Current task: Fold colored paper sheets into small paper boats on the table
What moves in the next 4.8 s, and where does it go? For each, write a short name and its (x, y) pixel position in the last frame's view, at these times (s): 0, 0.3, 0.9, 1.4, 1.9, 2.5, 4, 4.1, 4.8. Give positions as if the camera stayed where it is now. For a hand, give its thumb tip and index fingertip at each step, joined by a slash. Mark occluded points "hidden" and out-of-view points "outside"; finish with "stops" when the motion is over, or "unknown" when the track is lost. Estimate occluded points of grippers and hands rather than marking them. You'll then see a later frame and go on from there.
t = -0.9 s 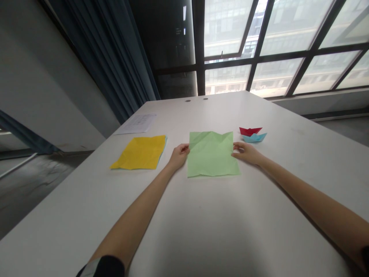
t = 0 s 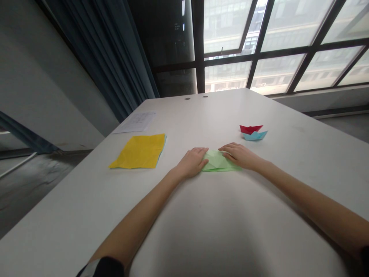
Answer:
left hand: (207, 159)/(209, 149) (209, 167)/(210, 154) (206, 173)/(200, 153) unknown
right hand: (224, 154)/(218, 152) (221, 161)/(214, 154) (221, 166)/(217, 151) (225, 178)/(215, 157) (224, 172)/(219, 167) (226, 145)/(224, 149) (228, 154)/(229, 146) (228, 154)/(229, 146) (236, 151)/(228, 152)

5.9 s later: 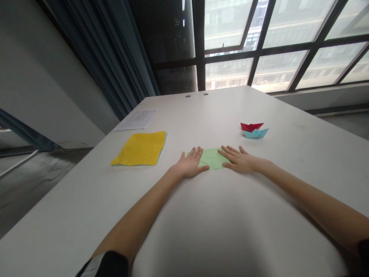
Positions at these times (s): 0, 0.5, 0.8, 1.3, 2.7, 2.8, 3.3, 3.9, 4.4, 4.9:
left hand: (209, 167)/(204, 149) (201, 171)/(195, 149) (200, 172)/(195, 149) (199, 156)/(200, 152) (182, 154)/(184, 153) (182, 153)/(184, 153) (181, 152)/(183, 152) (208, 161)/(206, 152) (215, 172)/(204, 150) (208, 173)/(197, 149)
right hand: (223, 164)/(218, 150) (227, 166)/(220, 147) (227, 160)/(225, 160) (230, 139)/(229, 143) (233, 151)/(233, 144) (235, 150)/(234, 146) (240, 147)/(234, 148) (220, 159)/(216, 151) (218, 176)/(213, 151) (225, 174)/(216, 151)

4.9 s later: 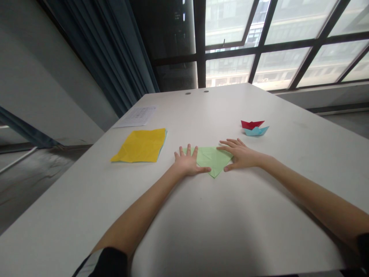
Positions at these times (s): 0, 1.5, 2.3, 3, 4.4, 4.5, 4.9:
light green paper sheet: (213, 159) (217, 152) (212, 150) (214, 151) (214, 150) (214, 149) (213, 152)
left hand: (209, 170)/(197, 146) (201, 156)/(195, 138) (193, 151)/(189, 144) (194, 152)/(189, 145) (186, 147)/(189, 147) (185, 146)/(188, 146) (182, 148)/(188, 148)
right hand: (226, 171)/(217, 148) (233, 138)/(231, 133) (227, 153)/(224, 153) (232, 148)/(231, 141) (237, 142)/(235, 142) (237, 142)/(235, 142) (241, 143)/(233, 144)

